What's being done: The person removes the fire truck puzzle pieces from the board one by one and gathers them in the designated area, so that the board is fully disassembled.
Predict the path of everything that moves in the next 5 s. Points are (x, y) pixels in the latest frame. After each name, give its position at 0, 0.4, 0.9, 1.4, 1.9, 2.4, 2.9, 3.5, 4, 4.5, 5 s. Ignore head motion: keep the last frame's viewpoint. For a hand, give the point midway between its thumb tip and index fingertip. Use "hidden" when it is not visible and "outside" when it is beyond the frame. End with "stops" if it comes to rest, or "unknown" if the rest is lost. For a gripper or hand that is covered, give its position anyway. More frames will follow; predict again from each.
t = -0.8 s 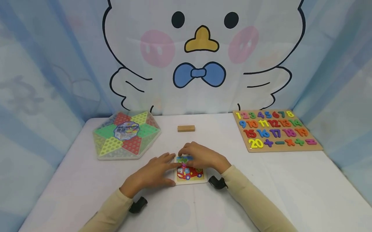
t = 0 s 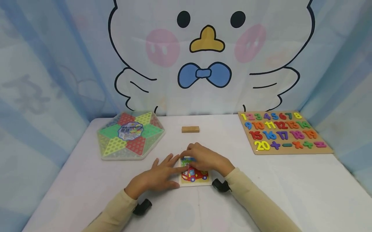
puzzle corner piece with green tree: (185, 162) (185, 162) (185, 162) (185, 162) (185, 162) (185, 162) (185, 162) (185, 162) (185, 161) (185, 161) (206, 148)
right hand: (186, 161) (185, 161) (188, 162) (187, 161) (186, 160) (186, 161) (186, 160) (186, 160) (187, 159) (187, 157) (206, 147)

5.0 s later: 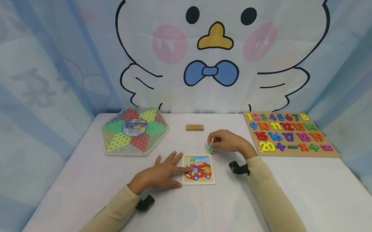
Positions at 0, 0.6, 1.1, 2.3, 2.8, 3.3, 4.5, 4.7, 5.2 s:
right hand: (210, 146) (210, 146) (210, 146) (198, 150) (191, 160) (193, 161) stops

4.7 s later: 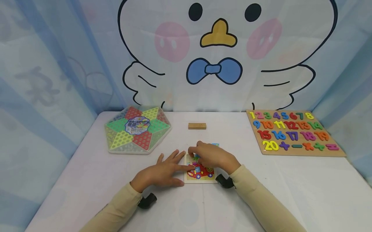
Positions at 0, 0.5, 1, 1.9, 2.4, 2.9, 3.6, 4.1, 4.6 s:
puzzle edge piece with sky, leaves and ladder: (196, 158) (197, 157) (198, 157) (198, 157) (197, 158) (213, 143) (226, 146) stops
right hand: (196, 160) (196, 159) (197, 159) (198, 156) (199, 156) (215, 142) (226, 144) stops

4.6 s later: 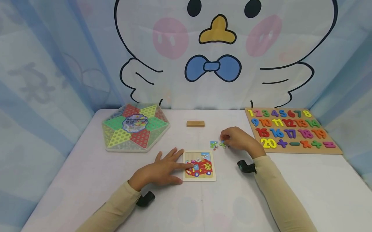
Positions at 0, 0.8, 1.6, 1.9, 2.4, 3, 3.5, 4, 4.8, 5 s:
puzzle corner piece with blue sky and red tab: (206, 157) (206, 157) (206, 157) (206, 157) (206, 157) (205, 154) (205, 153) (206, 153) (205, 154) (210, 150)
right hand: (223, 142) (223, 143) (219, 141) (205, 148) (201, 157) (202, 158) (202, 158) (203, 156) (204, 154) (210, 149)

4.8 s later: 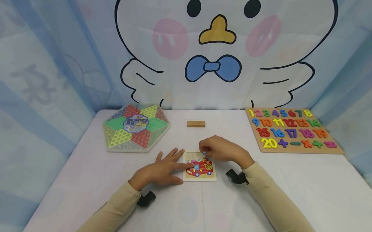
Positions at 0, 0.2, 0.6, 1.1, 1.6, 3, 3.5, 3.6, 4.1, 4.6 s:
puzzle corner piece with blue sky and red tab: (206, 154) (210, 150) (237, 140) (239, 147) stops
right hand: (205, 154) (210, 149) (235, 139) (237, 144) (235, 143) (235, 144) (236, 143) (235, 143) (200, 151) (194, 163)

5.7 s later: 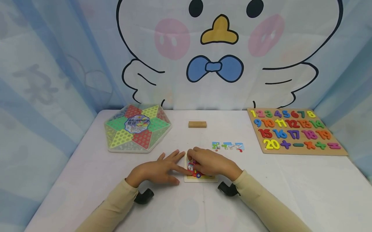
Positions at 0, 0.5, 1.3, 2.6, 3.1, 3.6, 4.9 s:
puzzle piece with fire truck windshield: (191, 166) (191, 166) (191, 162) (218, 156) (218, 156) (218, 155) hidden
right hand: (193, 163) (193, 163) (192, 159) (218, 155) (218, 155) (217, 154) (199, 164)

